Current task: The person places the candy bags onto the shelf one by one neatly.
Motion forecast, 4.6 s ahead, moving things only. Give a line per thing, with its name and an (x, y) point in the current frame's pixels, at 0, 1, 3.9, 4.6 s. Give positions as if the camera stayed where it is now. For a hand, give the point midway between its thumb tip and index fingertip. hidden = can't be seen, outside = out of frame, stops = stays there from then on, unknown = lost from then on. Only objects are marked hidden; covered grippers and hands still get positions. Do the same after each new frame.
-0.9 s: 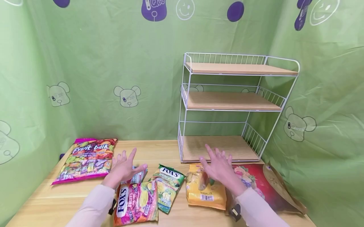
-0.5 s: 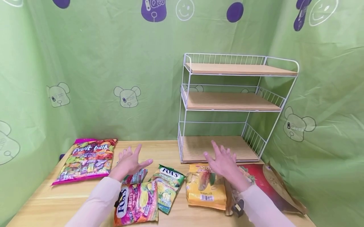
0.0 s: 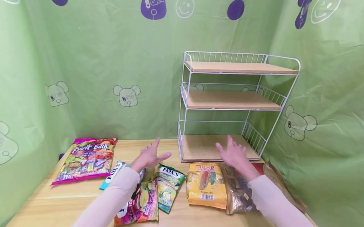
white wire three-tier shelf with wooden boards: (231, 103) (232, 103) (229, 103) (222, 104)
left hand: (173, 144) (188, 132) (191, 135) (184, 135)
right hand: (231, 138) (274, 135) (277, 130) (271, 130)

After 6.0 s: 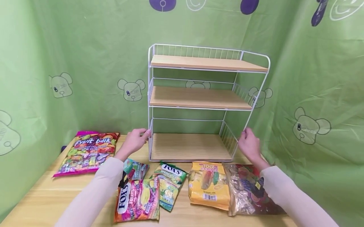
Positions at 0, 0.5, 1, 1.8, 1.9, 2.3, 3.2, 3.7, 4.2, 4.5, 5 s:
white wire three-tier shelf with wooden boards: (198, 102) (184, 101) (176, 100) stops
left hand: (160, 132) (147, 133) (139, 132) (138, 130) (137, 125) (138, 112) (141, 133) (141, 134) stops
right hand: (251, 131) (238, 132) (230, 132) stops

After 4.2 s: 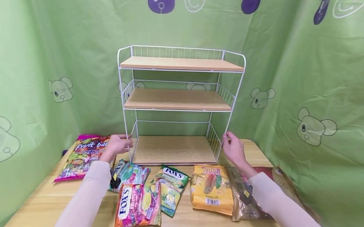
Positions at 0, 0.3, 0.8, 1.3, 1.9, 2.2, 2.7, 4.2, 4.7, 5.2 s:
right hand: (232, 135) (232, 135) (231, 135) (231, 136) (230, 140) (230, 150) (229, 164) (221, 168) (218, 167) (219, 164)

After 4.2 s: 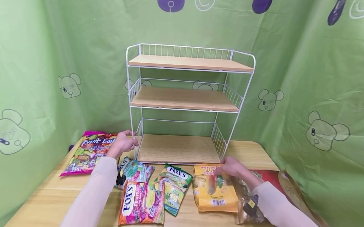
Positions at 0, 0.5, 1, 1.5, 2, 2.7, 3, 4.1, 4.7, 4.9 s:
yellow mango candy bag: (215, 189) (214, 187) (214, 187) (214, 187) (214, 187) (213, 187) (213, 186) (213, 182) stops

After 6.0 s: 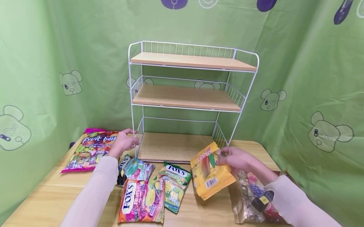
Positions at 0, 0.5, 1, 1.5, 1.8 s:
yellow mango candy bag: (211, 171) (204, 161) (197, 150) (187, 130) hidden
right hand: (225, 157) (219, 147) (213, 135) (206, 114) unknown

